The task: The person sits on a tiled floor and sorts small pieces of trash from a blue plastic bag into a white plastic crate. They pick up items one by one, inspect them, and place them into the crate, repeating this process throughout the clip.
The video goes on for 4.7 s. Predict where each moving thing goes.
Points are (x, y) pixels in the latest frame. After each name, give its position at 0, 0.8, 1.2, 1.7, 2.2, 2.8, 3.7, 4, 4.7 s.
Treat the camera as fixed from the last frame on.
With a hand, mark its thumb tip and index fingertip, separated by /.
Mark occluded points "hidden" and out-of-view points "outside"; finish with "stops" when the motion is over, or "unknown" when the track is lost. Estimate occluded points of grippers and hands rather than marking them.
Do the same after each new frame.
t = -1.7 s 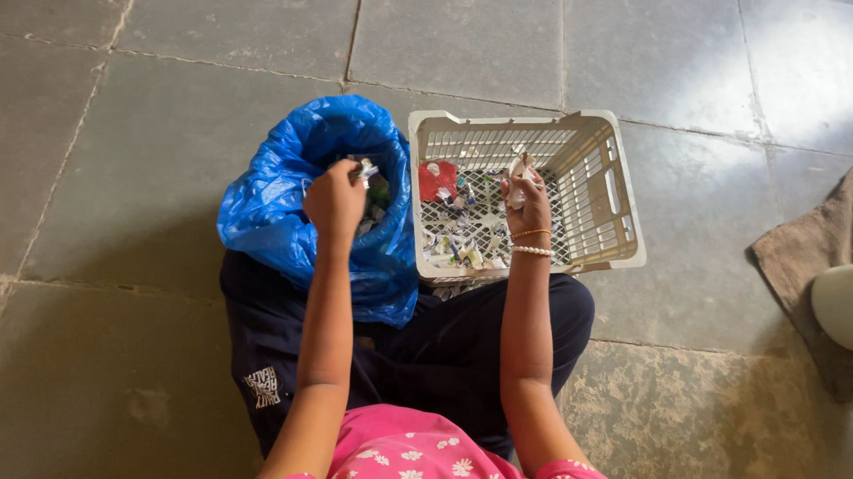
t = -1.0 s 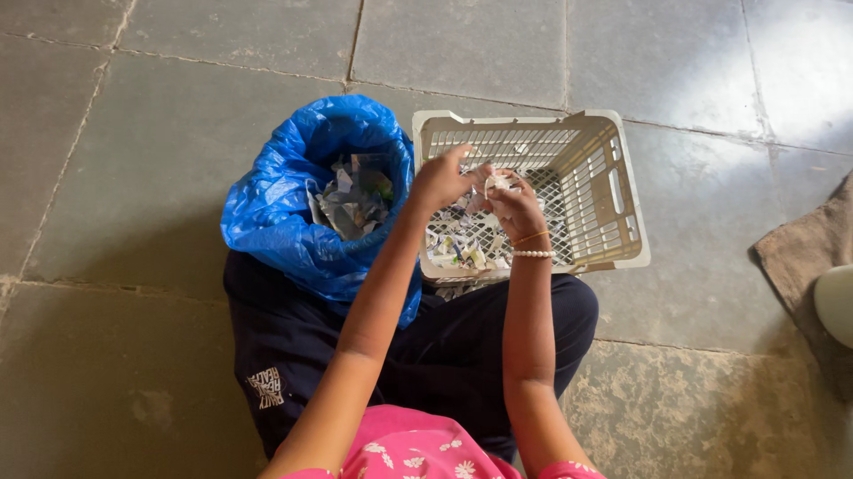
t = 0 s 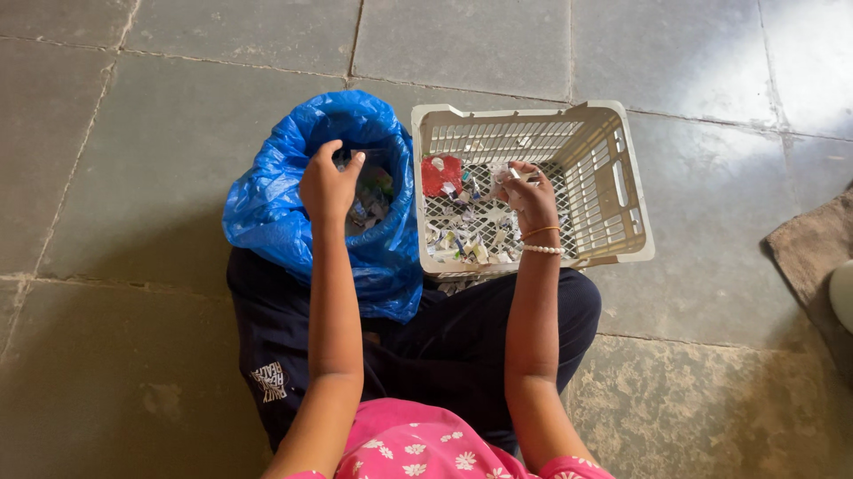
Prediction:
left hand: (360, 154)/(337, 142) (502, 184)/(493, 156) (470, 174)/(468, 165) (352, 166)/(350, 155) (423, 170)/(421, 154) (490, 183)/(484, 163) (358, 183)/(333, 155) (441, 187)/(433, 163) (478, 179)/(491, 157)
right hand: (508, 177)/(513, 163) (506, 183)/(501, 164) (517, 179)/(517, 158) (516, 178)/(518, 158) (506, 175)/(501, 158) (507, 165)/(487, 158) (524, 166)/(516, 162) (524, 163)/(515, 161) (531, 159)/(498, 152)

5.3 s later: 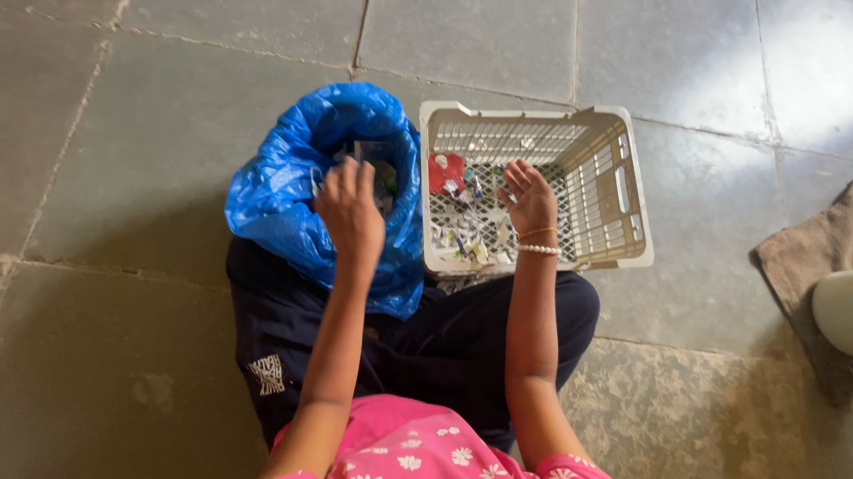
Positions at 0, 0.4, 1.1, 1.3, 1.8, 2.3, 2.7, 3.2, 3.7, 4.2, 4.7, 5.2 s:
red square wrapper: (446, 173) (446, 173) (441, 182) (451, 195) (475, 229) (500, 265) (500, 265) (495, 201) (487, 204) (494, 209) (492, 200) (379, 163)
bunch of mixed wrapper scraps: hidden hidden hidden hidden hidden hidden (473, 256) (501, 170) (514, 175) (527, 179) (551, 183) (548, 183)
left hand: (365, 192)/(366, 167) (466, 285)/(468, 261) (464, 280)/(473, 261) (467, 277)/(477, 261) (467, 279)/(474, 264) (466, 279)/(474, 263) (468, 282)/(477, 266) (462, 279)/(473, 260) (489, 210)/(470, 198) (484, 217)/(477, 214) (473, 213)/(464, 211) (367, 176)/(364, 178)
right hand: (529, 173)/(519, 162) (506, 170)/(497, 162) (440, 200)/(443, 162) (435, 199)/(433, 163) (444, 244)/(437, 230) (472, 275)/(462, 272) (483, 268)/(476, 265) (506, 188)/(500, 175) (512, 198)/(509, 175) (520, 189)/(522, 171) (552, 193)/(555, 176) (550, 192)/(550, 177)

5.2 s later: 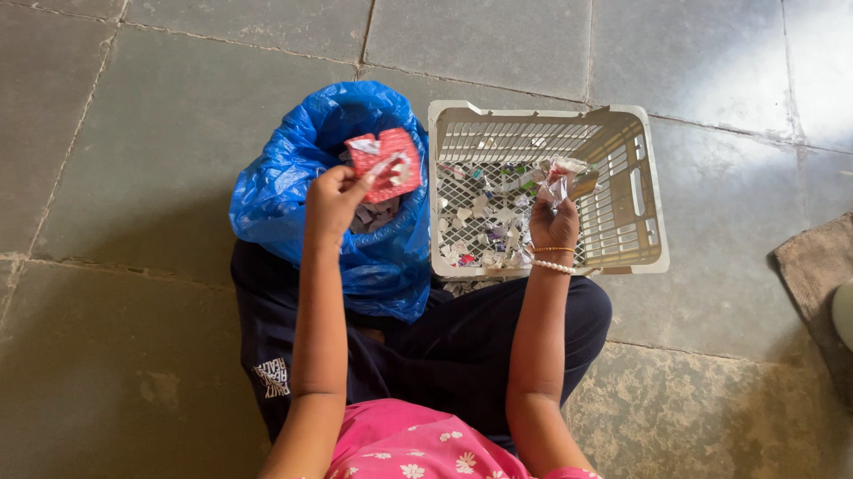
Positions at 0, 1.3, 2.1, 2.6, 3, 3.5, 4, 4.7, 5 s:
red square wrapper: (384, 165) (384, 191) stops
bunch of mixed wrapper scraps: (560, 181) (527, 185) (544, 188) (538, 194) (548, 194) (539, 194) (522, 193) (515, 196) (521, 190)
green and white wrapper strip: hidden (533, 161) (511, 184) (508, 188) (473, 147) (376, 144) hidden hidden hidden
left hand: (372, 175)/(369, 176) (487, 183)/(482, 177) (390, 171)/(370, 143) (507, 210)/(501, 192) (461, 163)/(461, 159) (370, 160)/(360, 153) (466, 170)/(456, 150) (477, 147)/(478, 136) (378, 149)/(363, 128)
right hand: (561, 191)/(561, 175) (531, 189)/(525, 178) (541, 191)/(534, 177) (529, 193)/(525, 179) (544, 189)/(541, 173) (525, 188)/(528, 176) (508, 195)/(508, 181) (503, 198)/(506, 186) (506, 193)/(507, 179)

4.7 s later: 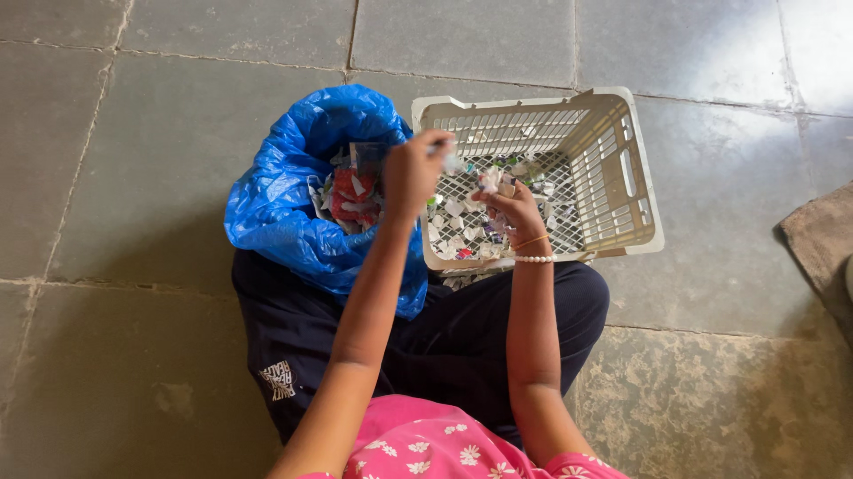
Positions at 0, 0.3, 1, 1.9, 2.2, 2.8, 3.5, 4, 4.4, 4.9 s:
bunch of mixed wrapper scraps: (496, 190) (500, 184) (487, 187) (496, 188) (503, 197) (508, 199) (526, 191) (504, 187) (522, 184) (513, 184)
left hand: (449, 145)/(449, 135) (353, 156)/(337, 137) (495, 192)/(486, 156) (374, 171)/(376, 158) (512, 212)/(493, 185) (495, 207)/(489, 203) (407, 176)/(393, 162) (491, 202)/(489, 179) (460, 182)/(456, 180) (379, 176)/(355, 158)
right hand: (484, 193)/(486, 181) (486, 188)/(486, 174) (475, 204)/(476, 181) (481, 188)/(483, 172) (505, 178)/(501, 169) (533, 176)/(523, 173) (551, 176)/(534, 175) (537, 173)/(506, 162) (545, 178)/(526, 173) (527, 175)/(522, 176)

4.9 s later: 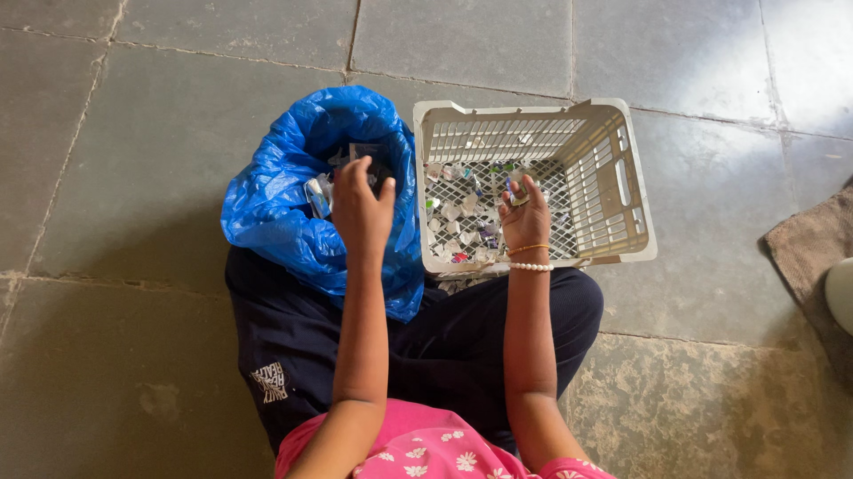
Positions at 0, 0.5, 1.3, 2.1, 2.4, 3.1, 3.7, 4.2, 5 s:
bunch of mixed wrapper scraps: (516, 192) (494, 196) hidden hidden hidden hidden hidden hidden hidden
left hand: (388, 178)/(365, 159) (496, 210)/(490, 174) (417, 167)/(413, 133) (466, 261)/(476, 247) (463, 287)/(477, 270) (464, 284)/(474, 269) (466, 282)/(478, 266) stops
right hand: (530, 184)/(525, 184) (508, 182)/(490, 167) (521, 184)/(498, 158) (534, 194)/(523, 175) (529, 188)/(521, 172) (450, 247)/(444, 230) (427, 210)/(418, 184) (440, 248)/(432, 237) (458, 269)/(455, 264)

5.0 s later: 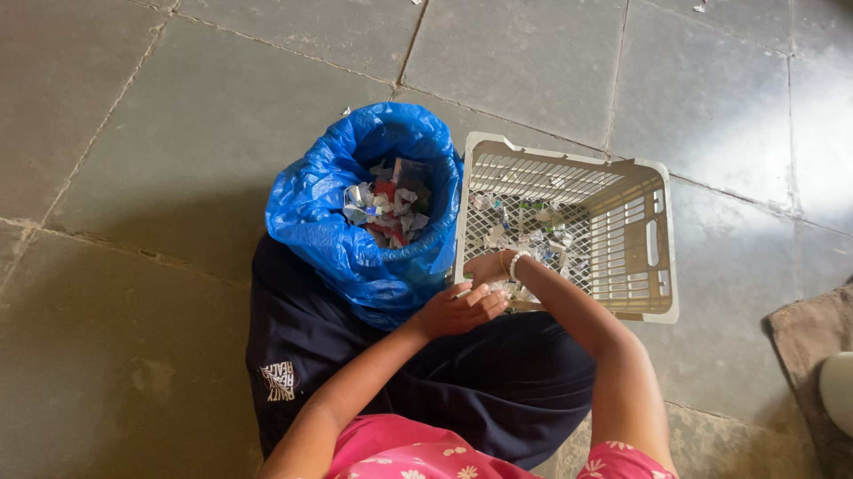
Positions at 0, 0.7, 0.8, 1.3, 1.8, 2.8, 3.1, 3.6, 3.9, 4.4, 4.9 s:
small bunch of paper and foil scraps: hidden (523, 229) (525, 237) (540, 226) (536, 225) (542, 233) (533, 230) (531, 225) (522, 220) (541, 222) (539, 219)
left hand: (490, 312)/(505, 300) (506, 279)/(500, 253) (518, 259)/(496, 222) (488, 220)/(485, 213) (494, 229)/(497, 220) (441, 191)/(401, 172) (539, 243)/(528, 221) (537, 230)/(524, 206) (516, 221)/(513, 218) (501, 217)/(502, 217) (407, 169)/(389, 152)
right hand: (473, 292)/(469, 286) (530, 220)/(526, 208) (531, 229)/(527, 216) (542, 225)/(543, 211) (542, 221)/(538, 207) (553, 220)/(545, 219) (548, 218)/(537, 222) (584, 220)/(536, 204) (531, 223)/(527, 206) (543, 223)/(547, 213) (544, 223)/(548, 212)

